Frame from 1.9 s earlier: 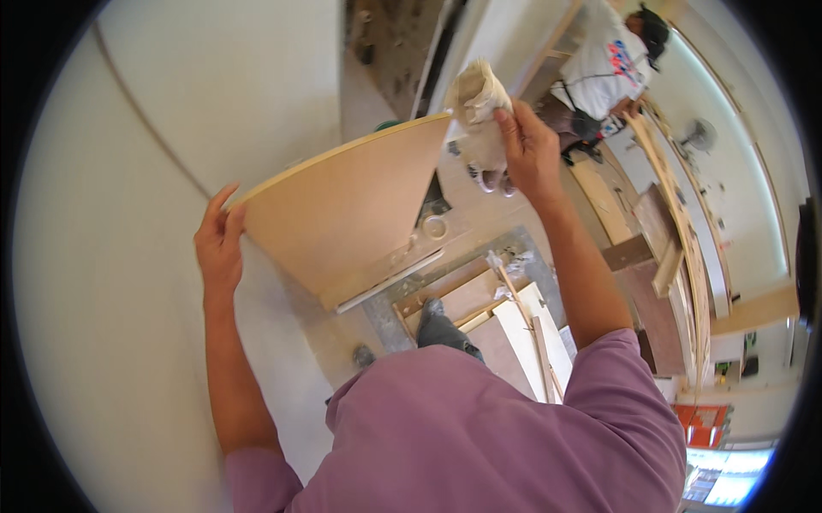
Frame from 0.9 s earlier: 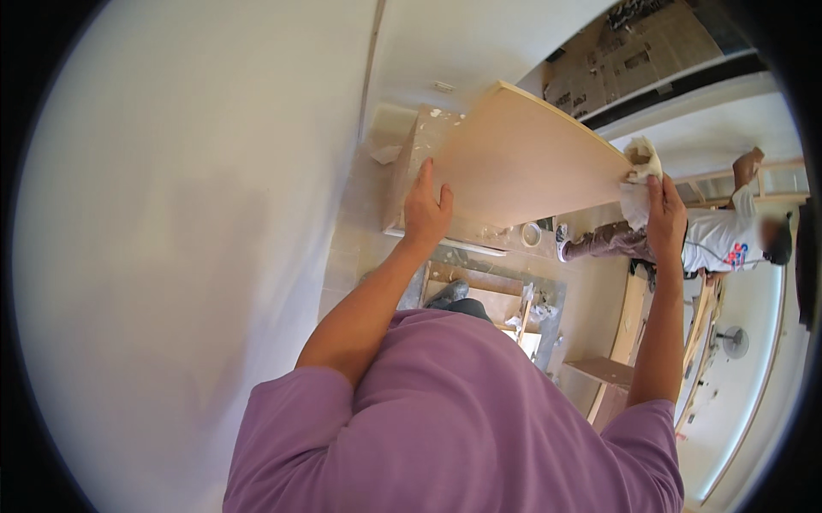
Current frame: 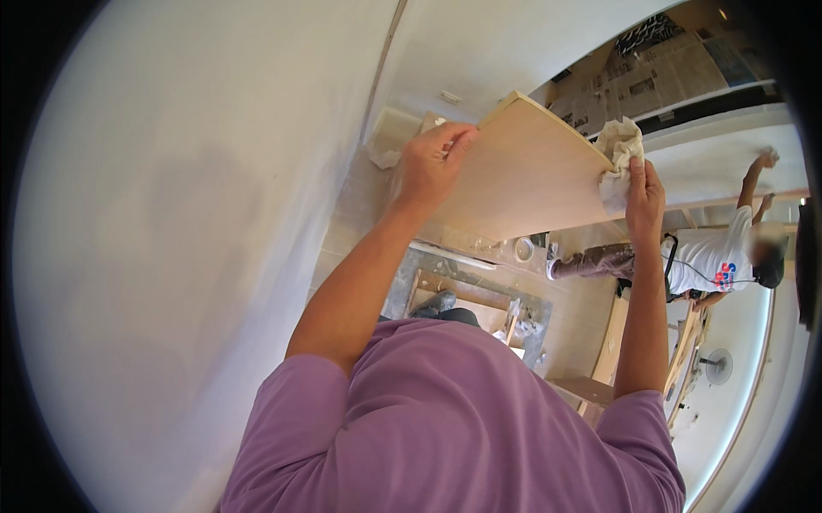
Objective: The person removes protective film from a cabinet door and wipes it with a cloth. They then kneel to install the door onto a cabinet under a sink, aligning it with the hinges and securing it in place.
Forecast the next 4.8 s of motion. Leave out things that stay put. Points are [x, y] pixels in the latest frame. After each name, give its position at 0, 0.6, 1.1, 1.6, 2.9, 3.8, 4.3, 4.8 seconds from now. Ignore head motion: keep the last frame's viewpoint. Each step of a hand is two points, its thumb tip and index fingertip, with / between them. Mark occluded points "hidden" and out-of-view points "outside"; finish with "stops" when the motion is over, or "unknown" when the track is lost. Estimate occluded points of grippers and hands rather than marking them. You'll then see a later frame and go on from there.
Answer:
light wooden cabinet door with hinges: [516, 174] [517, 178] [519, 181] [493, 169] [516, 182] [522, 162] stops
crumpled white cloth: [619, 159] [622, 161] [625, 164] [626, 216] [434, 134] [463, 145] [475, 133] [451, 170]
left hand: [473, 134]/[469, 123] [463, 136]/[458, 133] [497, 157]/[487, 151] [645, 203]/[639, 192] [408, 129]/[423, 125] [468, 134]/[467, 132] [474, 124]/[470, 122] [443, 153]/[439, 147]
right hand: [637, 158]/[623, 163] [639, 161]/[625, 165] [646, 166]/[631, 163] [654, 185]/[640, 178] [574, 168]/[589, 161] [570, 149]/[584, 142] stops

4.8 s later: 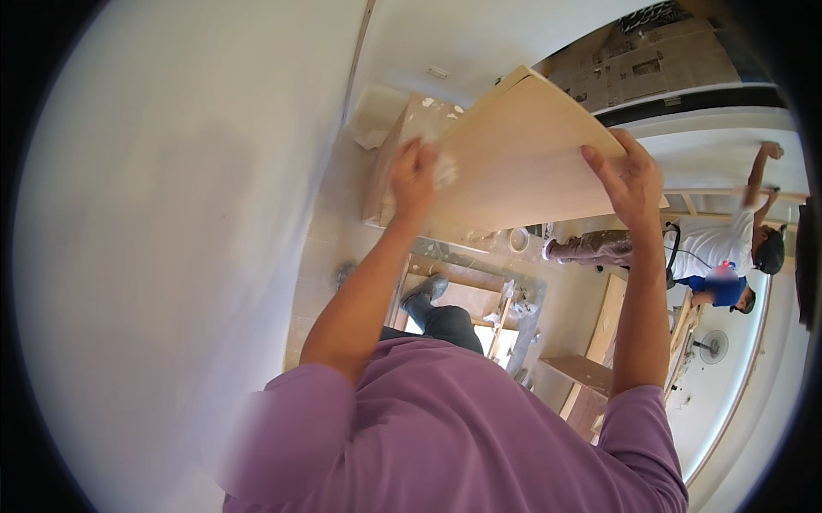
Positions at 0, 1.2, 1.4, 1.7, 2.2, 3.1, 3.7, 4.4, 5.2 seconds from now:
light wooden cabinet door with hinges: [519, 164] [497, 177] [495, 166] [490, 159] [499, 167] [484, 163] [493, 158] [497, 156] [514, 160]
crumpled white cloth: [437, 167] [389, 180] [385, 192] [382, 190] [419, 171] [383, 190] [395, 169] [401, 172] [455, 127]
left hand: [427, 148]/[423, 140] [383, 184]/[387, 187] [373, 181]/[386, 190] [370, 182]/[378, 190] [417, 175]/[408, 157] [376, 182]/[382, 178] [387, 179]/[385, 167] [396, 162]/[398, 151] [453, 119]/[447, 95]
right hand: [585, 148]/[601, 138] [582, 191]/[597, 176] [581, 175]/[597, 163] [577, 166]/[597, 156] [580, 173]/[600, 164] [572, 163]/[591, 155] [576, 165]/[594, 158] [579, 154]/[597, 146] [577, 162]/[598, 152]

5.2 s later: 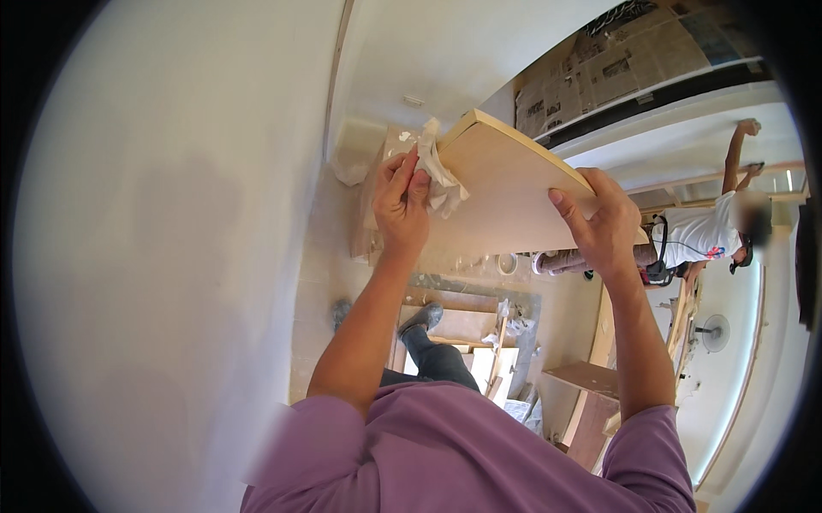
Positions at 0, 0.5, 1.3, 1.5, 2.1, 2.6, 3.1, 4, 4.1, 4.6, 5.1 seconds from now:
light wooden cabinet door with hinges: [495, 195] [500, 204] [496, 231] [530, 259] [532, 250] [553, 252] [536, 237] [502, 215] [493, 212] [504, 210] [531, 227]
crumpled white cloth: [434, 169] [463, 152] [529, 174] [548, 184] [592, 210] [542, 320] [553, 346] [533, 252] [532, 240] [544, 265] [600, 156]
left hand: [431, 161]/[424, 138] [448, 147]/[441, 124] [580, 206]/[581, 197] [569, 215]/[575, 194] [516, 154]/[501, 107] [593, 219]/[582, 182] [577, 172]/[568, 145] [602, 108]/[549, 90] [594, 99]/[541, 82] [590, 99]/[538, 82] [635, 123]/[586, 115]
right hand: [556, 190]/[575, 176] [556, 191]/[575, 176] [621, 197]/[600, 154] [591, 213]/[583, 177] [600, 226]/[600, 212] [553, 324]/[542, 319] [564, 352]/[558, 339] [527, 253]/[536, 245] [527, 251]/[537, 242] [541, 281]/[538, 271] [588, 177]/[590, 157]

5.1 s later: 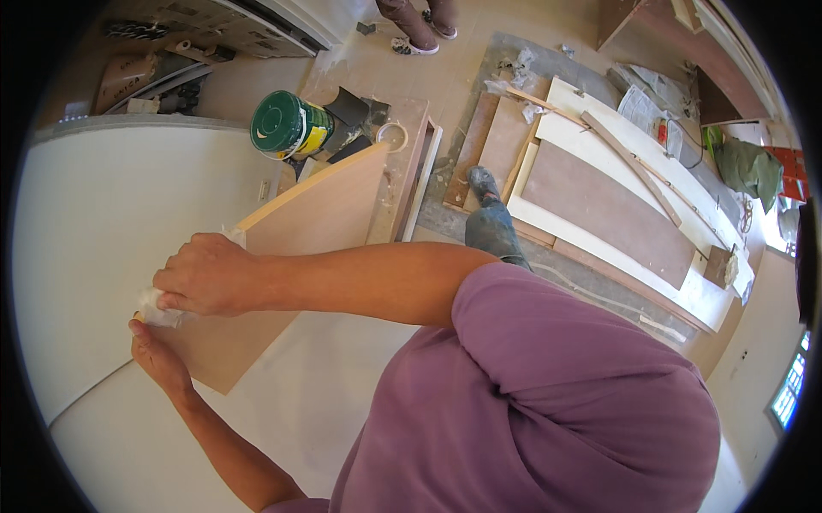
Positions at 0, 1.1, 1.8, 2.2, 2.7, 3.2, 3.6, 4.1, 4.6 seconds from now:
light wooden cabinet door with hinges: [272, 263] [259, 280] [265, 284] [273, 248] [283, 248] [259, 254] [252, 230] [264, 251] [307, 195]
crumpled white cloth: [173, 292] [153, 324] [347, 172] [385, 204] [448, 125] [301, 113] [281, 119] hidden hidden
left hand: [137, 315]/[163, 316] [136, 358]/[159, 312] [142, 332]/[168, 337] [137, 313]/[161, 320] [171, 316]/[162, 306] [163, 332]/[186, 341] [169, 290]/[182, 308] [197, 314]/[180, 316] [251, 266]/[239, 249]
right hand: [192, 298]/[182, 280] [168, 337]/[144, 319] [343, 188]/[334, 170] [392, 190]/[397, 194] [450, 117]/[450, 126] [291, 87]/[296, 92] [274, 110]/[283, 106] [310, 160]/[302, 139] [400, 117]/[401, 99]

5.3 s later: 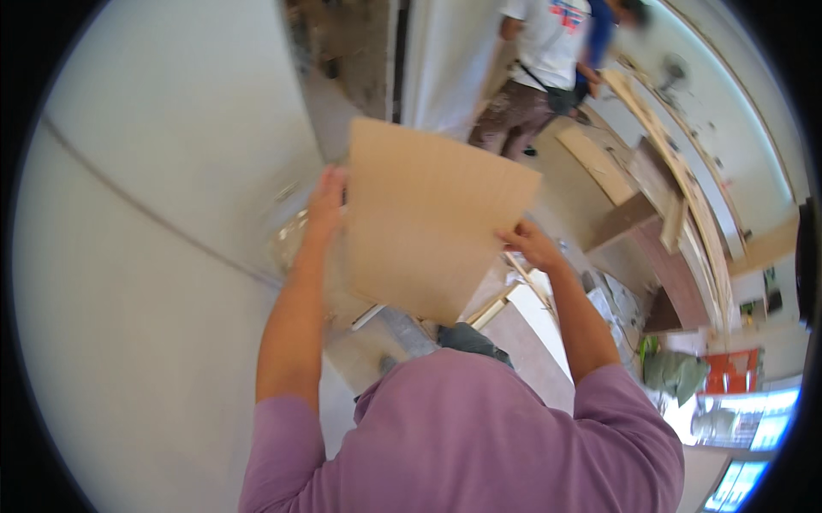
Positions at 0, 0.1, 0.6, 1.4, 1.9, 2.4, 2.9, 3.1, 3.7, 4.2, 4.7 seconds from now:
light wooden cabinet door with hinges: [426, 218] [415, 223] [404, 236] [550, 146] [599, 154] [593, 146] [591, 145] [594, 146] [576, 135] [527, 95] [485, 79]
left hand: [325, 175]/[321, 171] [302, 169]/[305, 161] [296, 200]/[305, 195] [469, 112]/[441, 113] [541, 108]/[528, 115] [532, 103]/[520, 112] [527, 101]/[515, 102] [530, 102]/[519, 103] [502, 95]/[496, 100] [442, 79]/[440, 82] [397, 88]/[396, 92]
right hand: [491, 228]/[488, 222] [481, 231]/[479, 224] [481, 250]/[477, 233] [600, 156]/[586, 150] [640, 182]/[630, 179] [635, 174]/[625, 170] [636, 171]/[626, 169] [637, 173]/[627, 170] [625, 158]/[616, 157] [581, 99]/[576, 102] [525, 68]/[518, 66]

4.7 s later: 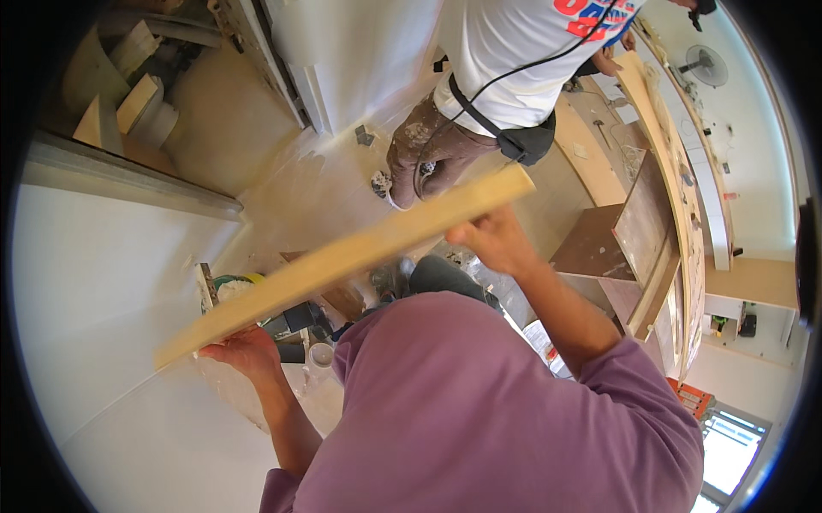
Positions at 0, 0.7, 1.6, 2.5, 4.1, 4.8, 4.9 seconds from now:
light wooden cabinet door with hinges: [344, 267] [254, 125] [176, 76] [155, 82] [193, 164] stops
left hand: [200, 352]/[210, 304] [221, 286]/[210, 255] [158, 114]/[157, 121] [153, 99]/[150, 102] [214, 127]/[214, 135] [222, 132]/[224, 143] [221, 132]/[223, 143]
right hand: [442, 237]/[435, 201] [293, 14]/[284, 42] [206, 0]/[197, 25] [163, 59]/[159, 67] [184, 167]/[179, 181] [179, 190]/[176, 208] [179, 191]/[176, 208]

